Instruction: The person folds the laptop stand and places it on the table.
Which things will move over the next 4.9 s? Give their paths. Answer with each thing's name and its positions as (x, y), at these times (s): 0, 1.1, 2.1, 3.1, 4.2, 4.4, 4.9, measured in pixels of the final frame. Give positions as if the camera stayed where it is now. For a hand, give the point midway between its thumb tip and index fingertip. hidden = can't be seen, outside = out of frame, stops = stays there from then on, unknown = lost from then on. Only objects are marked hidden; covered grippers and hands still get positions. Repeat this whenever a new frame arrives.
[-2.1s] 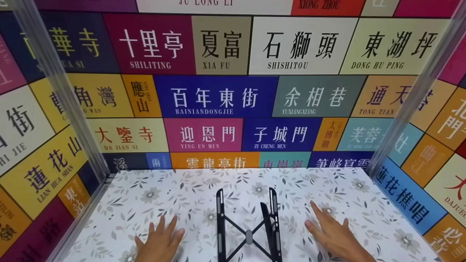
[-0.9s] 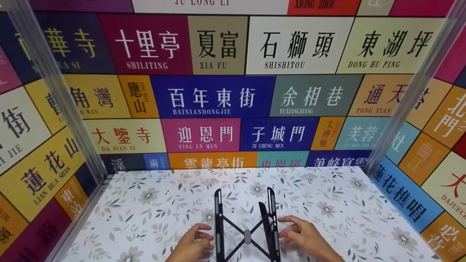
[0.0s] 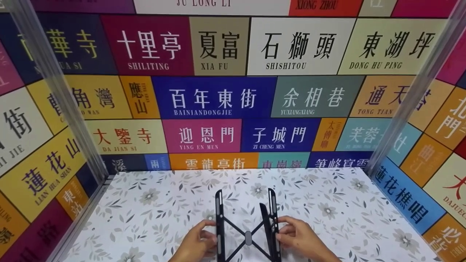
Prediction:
left hand: (222, 228) (223, 230) (229, 232) (234, 233) (243, 236) (245, 236) (248, 237)
right hand: (280, 224) (279, 228) (277, 232) (273, 232) (265, 236) stops

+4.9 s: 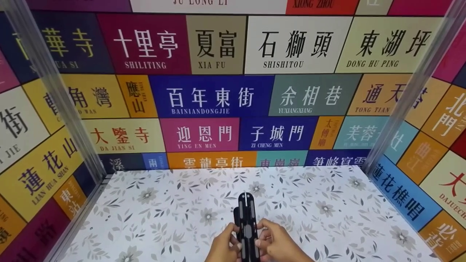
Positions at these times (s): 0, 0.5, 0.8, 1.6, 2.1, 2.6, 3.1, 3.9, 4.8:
left hand: (246, 235) (247, 236) (247, 240) (256, 246) (256, 246) (256, 245) (255, 246) (251, 246) (248, 246)
right hand: (260, 235) (259, 235) (258, 228) (246, 193) (247, 194) (249, 194) (251, 195) (258, 197) (265, 202)

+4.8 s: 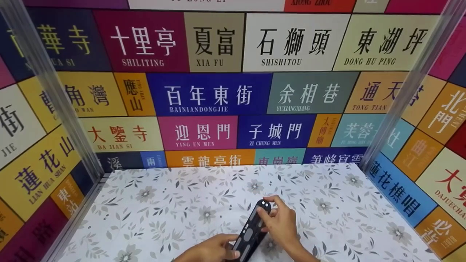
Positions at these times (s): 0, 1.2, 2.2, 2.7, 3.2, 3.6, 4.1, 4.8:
left hand: (247, 243) (245, 240) (229, 247) (228, 261) (227, 257) (223, 254) (221, 251) (215, 248)
right hand: (263, 199) (269, 203) (275, 205) (274, 227) (277, 229) (278, 231) (278, 234) (279, 240)

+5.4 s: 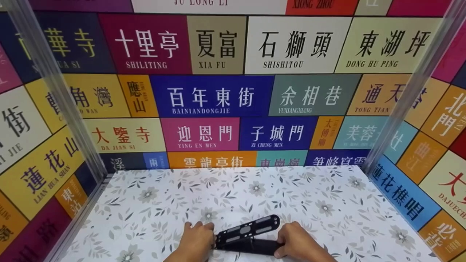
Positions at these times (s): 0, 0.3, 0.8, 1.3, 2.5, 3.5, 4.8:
left hand: (215, 241) (216, 236) (218, 232) (219, 229) (233, 232) (238, 225) (238, 221)
right hand: (281, 247) (280, 249) (281, 252) (280, 254) (282, 248) (281, 252) (274, 259)

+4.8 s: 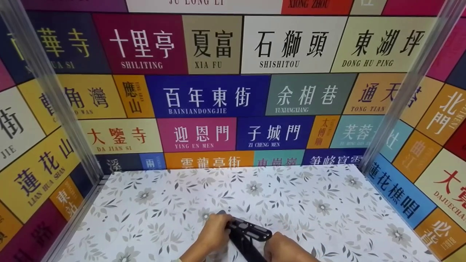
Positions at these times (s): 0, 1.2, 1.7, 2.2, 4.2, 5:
left hand: (236, 221) (239, 219) (240, 219) (241, 218) (237, 221) (238, 233)
right hand: (272, 258) (263, 261) (260, 257) (257, 255) outside (258, 231)

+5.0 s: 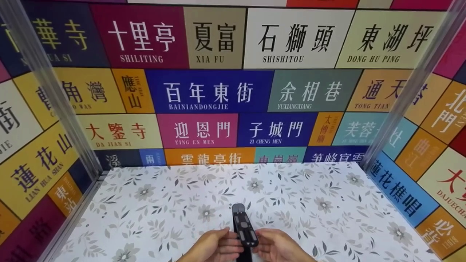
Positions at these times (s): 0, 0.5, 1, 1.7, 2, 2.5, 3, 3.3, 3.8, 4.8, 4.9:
black folding laptop stand: (243, 226) (244, 225) (245, 221) (244, 221) (244, 224) (244, 228) (243, 232) (243, 235) (243, 239) (243, 243) (243, 243)
left hand: (239, 231) (239, 231) (239, 228) (238, 219) (236, 215) (237, 218) (240, 223) (243, 232) (242, 240) (243, 243) (243, 244)
right hand: (259, 229) (258, 228) (259, 225) (258, 217) (257, 216) (255, 219) (253, 225) (253, 229) (253, 233) (252, 240) (252, 240)

